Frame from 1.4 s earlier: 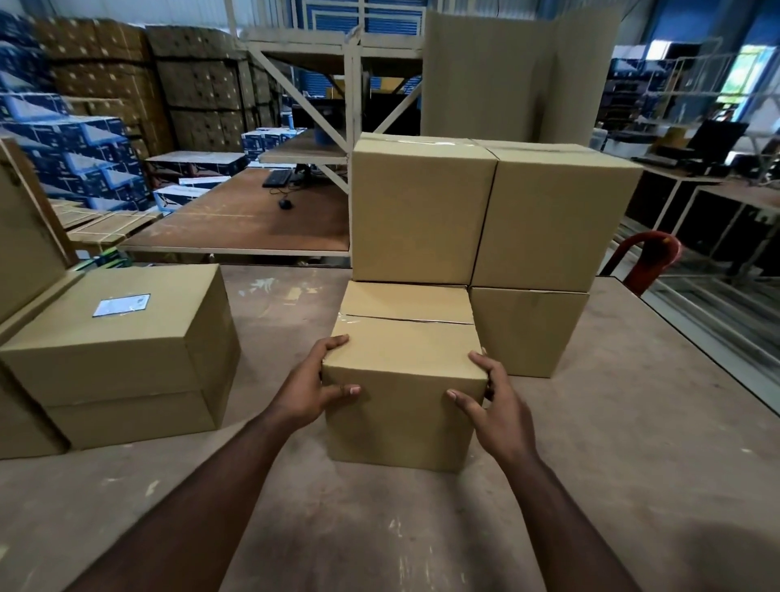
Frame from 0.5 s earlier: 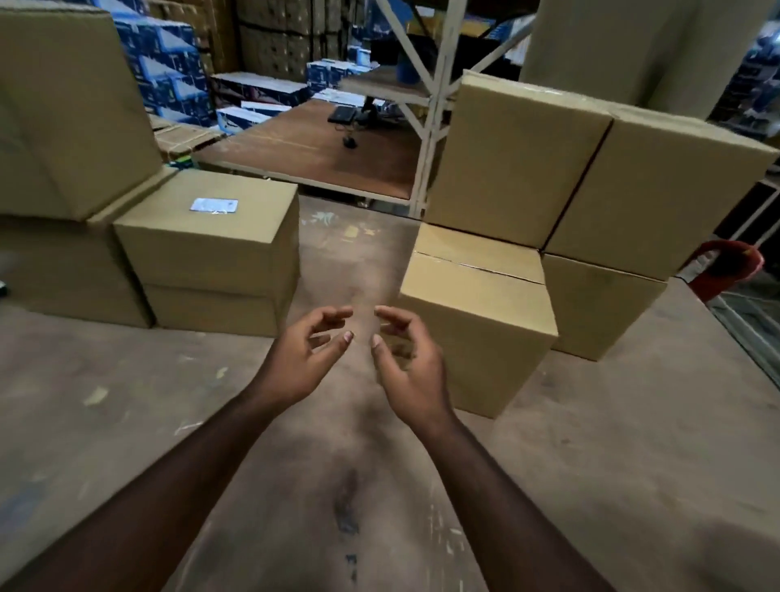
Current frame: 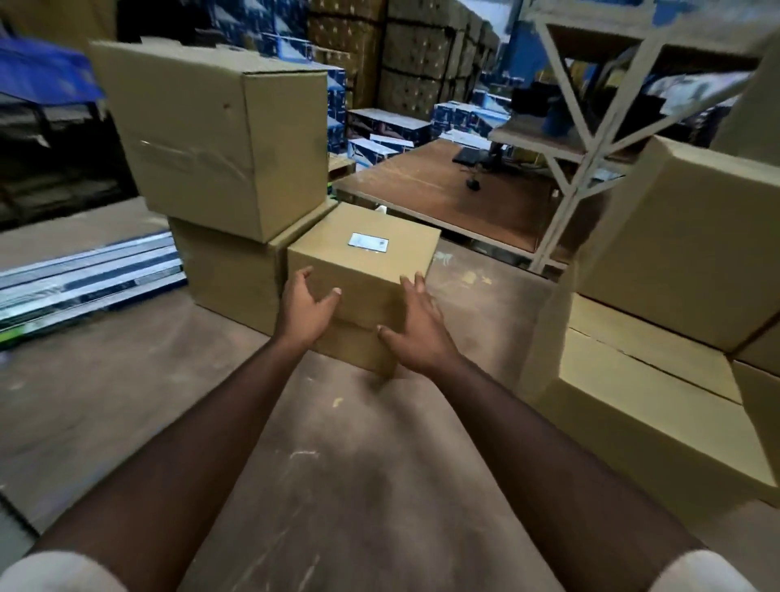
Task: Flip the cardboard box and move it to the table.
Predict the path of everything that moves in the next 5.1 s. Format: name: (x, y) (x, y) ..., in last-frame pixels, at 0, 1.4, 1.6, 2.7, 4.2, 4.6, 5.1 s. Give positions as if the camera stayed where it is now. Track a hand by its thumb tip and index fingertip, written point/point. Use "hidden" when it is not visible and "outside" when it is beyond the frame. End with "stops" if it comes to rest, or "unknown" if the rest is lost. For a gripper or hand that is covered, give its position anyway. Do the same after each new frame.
taped cardboard box: (362, 281) (402, 448) (420, 482) outside outside outside outside
white barcode label: (368, 243) (405, 410) (425, 453) outside outside outside outside
left hand: (340, 289)/(311, 267) (319, 463)/(284, 444) (339, 544)/(303, 508) outside outside/(630, 554) outside outside
right hand: (375, 326)/(404, 272) (532, 502)/(515, 521) (559, 580)/(564, 497) outside outside outside outside

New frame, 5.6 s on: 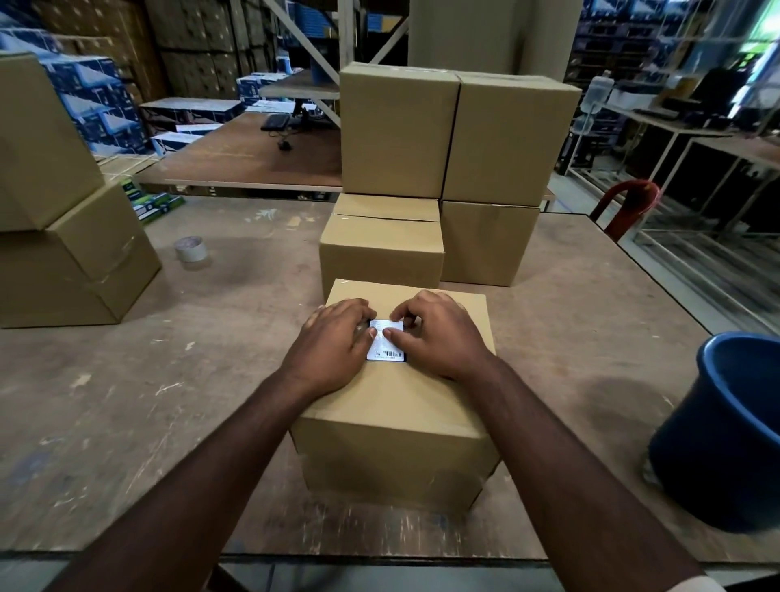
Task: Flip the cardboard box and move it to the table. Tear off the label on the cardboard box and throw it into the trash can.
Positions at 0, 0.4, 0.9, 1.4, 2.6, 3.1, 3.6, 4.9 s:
white barcode label: (386, 341) (385, 339) (391, 330) (393, 335) (414, 325) (489, 350) (703, 400) hidden
left hand: (370, 326)/(372, 312) (367, 328)/(372, 313) (370, 323)/(368, 336) (372, 333)/(365, 329) (408, 338)/(396, 314) (472, 333)/(477, 340) (680, 372)/(681, 371) (655, 380)/(643, 336)
right hand: (389, 328)/(394, 320) (380, 335)/(394, 321) (399, 319)/(397, 306) (407, 316)/(404, 307) (418, 326)/(425, 294) (517, 341)/(506, 330) (742, 401)/(742, 389) (672, 362)/(664, 355)

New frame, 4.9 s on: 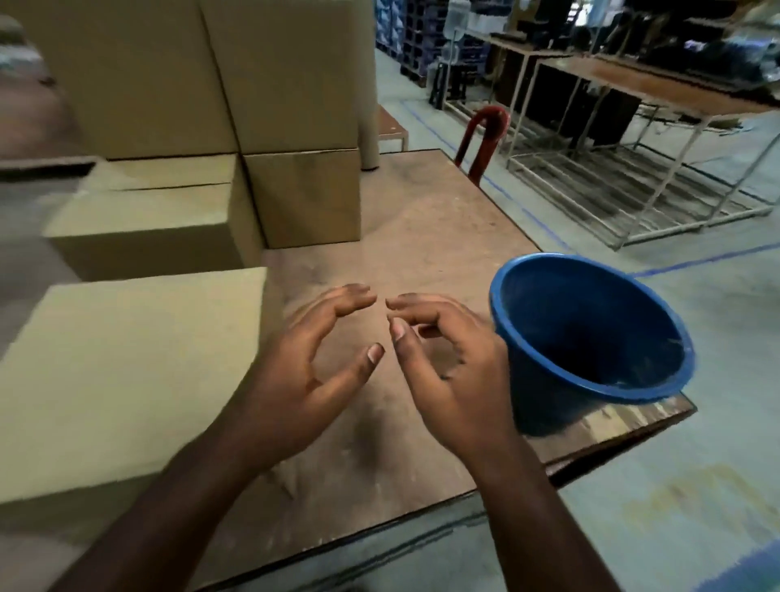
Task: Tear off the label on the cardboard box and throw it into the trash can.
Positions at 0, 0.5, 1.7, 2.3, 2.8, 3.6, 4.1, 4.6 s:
taped cardboard box: (134, 397) (154, 402) (123, 415) (253, 364) (336, 320) (340, 250) (330, 245) (321, 230)
left hand: (380, 351)/(380, 296) outside outside (128, 387)/(128, 335) (216, 295)/(239, 315) (268, 261)/(273, 269) (264, 263)/(226, 205) (242, 242)/(231, 211)
right hand: (403, 323)/(397, 315) (6, 417)/(51, 327) (45, 416)/(109, 378) (310, 351)/(364, 339) (397, 269)/(425, 279) (385, 319)/(409, 285) (367, 294)/(382, 271) (357, 272)/(374, 255)

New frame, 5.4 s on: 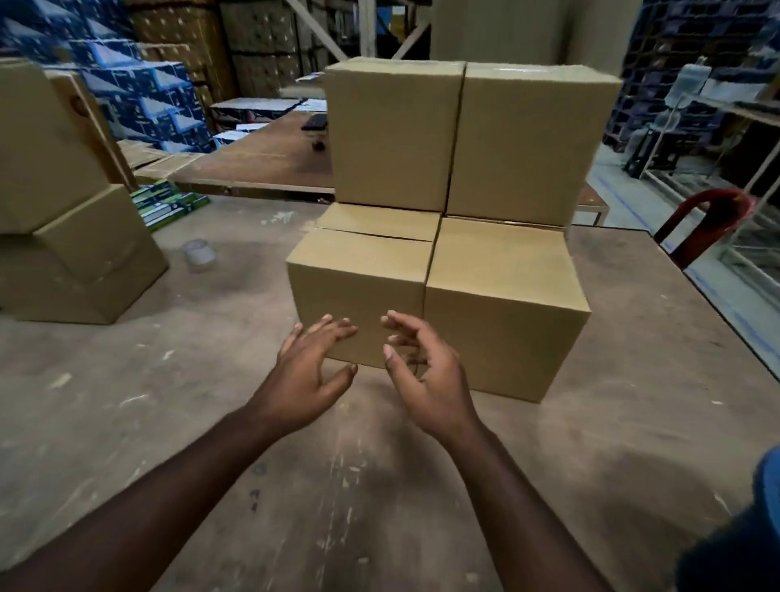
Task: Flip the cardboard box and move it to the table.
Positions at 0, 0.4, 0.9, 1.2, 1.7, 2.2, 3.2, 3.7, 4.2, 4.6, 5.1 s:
taped cardboard box with dent: (43, 149) (43, 149) outside (22, 159) (65, 179) (175, 347) (224, 427) (218, 449) (92, 417) (120, 433) (178, 435)
left hand: (354, 364)/(355, 323) (162, 297)/(166, 271) outside outside outside (32, 400)/(45, 382) (52, 444)/(88, 444) (49, 529)/(71, 456) outside outside outside/(30, 431)
right hand: (389, 351)/(392, 311) (165, 282)/(160, 257) outside outside/(7, 168) outside/(35, 187) (71, 426)/(133, 393) (224, 486)/(283, 430) (204, 523)/(307, 457) (139, 495)/(215, 445) (137, 487)/(189, 452) (185, 503)/(241, 437)

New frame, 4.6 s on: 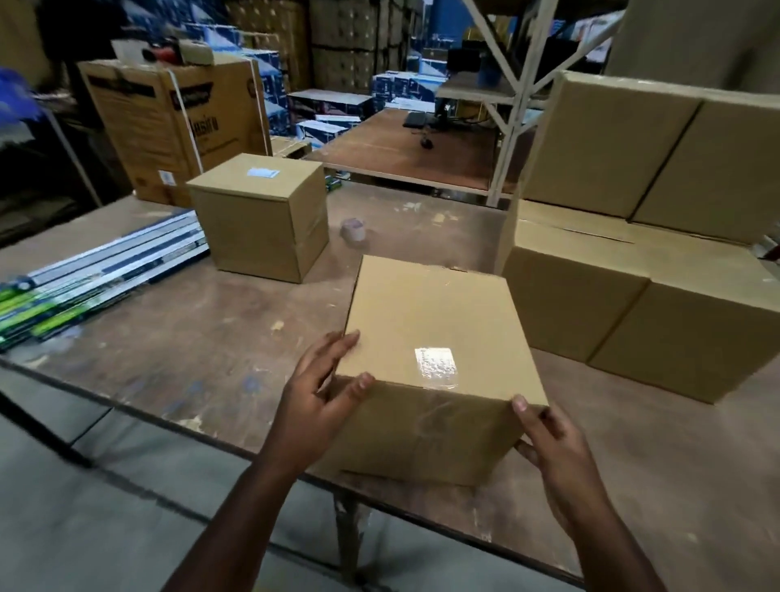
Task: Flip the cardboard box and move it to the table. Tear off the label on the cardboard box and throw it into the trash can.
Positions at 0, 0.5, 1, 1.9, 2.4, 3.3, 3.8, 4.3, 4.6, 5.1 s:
taped cardboard box with dent: (433, 366) (484, 374) (446, 340) (418, 347) (474, 377) (465, 384) stops
white barcode label: hidden hidden (494, 311) (453, 303) (491, 324) (493, 325) (497, 329) (493, 316) (504, 308) (674, 393)
left hand: (369, 380)/(357, 331) (452, 423)/(421, 349) (412, 362)/(383, 290) (365, 308)/(359, 302) (445, 335)/(401, 297) (489, 303)/(491, 291) (493, 306)/(495, 303) (490, 293)/(490, 287) (490, 295)/(497, 282) (649, 366)/(654, 358)
right hand: (520, 402)/(515, 386) (574, 417)/(589, 377) (495, 401)/(507, 353) (503, 321)/(515, 329) (565, 339)/(593, 341) (514, 309)/(521, 304) (512, 312)/(513, 315) (503, 310)/(506, 300) (524, 300)/(523, 290) (707, 403)/(711, 399)

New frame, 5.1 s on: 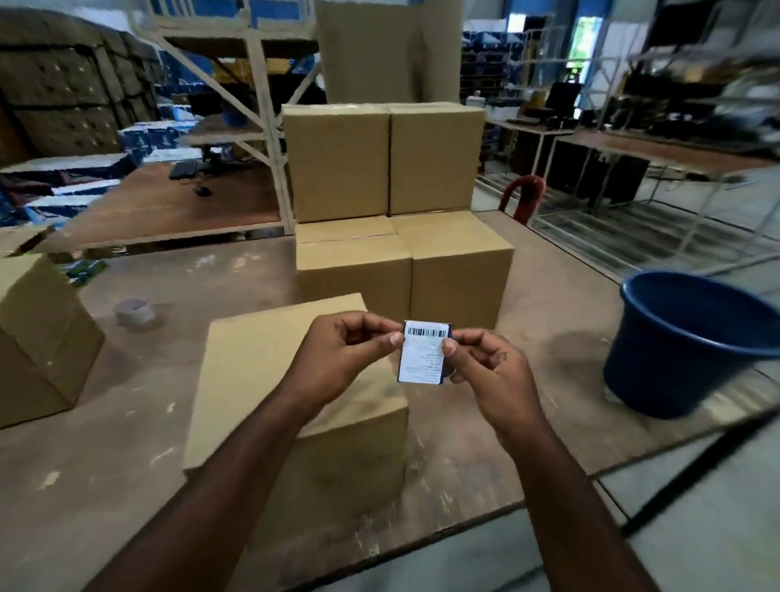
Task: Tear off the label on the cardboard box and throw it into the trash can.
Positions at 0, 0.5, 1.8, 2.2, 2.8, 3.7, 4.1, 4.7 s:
taped cardboard box with dent: (299, 421) (299, 421) (299, 421) (299, 421) (334, 397) (257, 369) (285, 334) (288, 390)
white barcode label: (423, 353) (644, 332) (712, 310) hidden hidden hidden hidden hidden
left hand: (398, 341)/(400, 333) (617, 317)/(618, 310) (604, 294)/(608, 286) (427, 314)/(429, 305) (224, 413)/(229, 400) (192, 402)/(179, 394) (256, 438)/(200, 401) (246, 450)/(184, 435)
right hand: (446, 348)/(447, 344) (659, 326)/(658, 316) (622, 296)/(617, 292) (461, 318)/(457, 313) (362, 385)/(357, 387) (364, 378)/(358, 314) (396, 248)/(378, 207) (336, 365)/(341, 303)

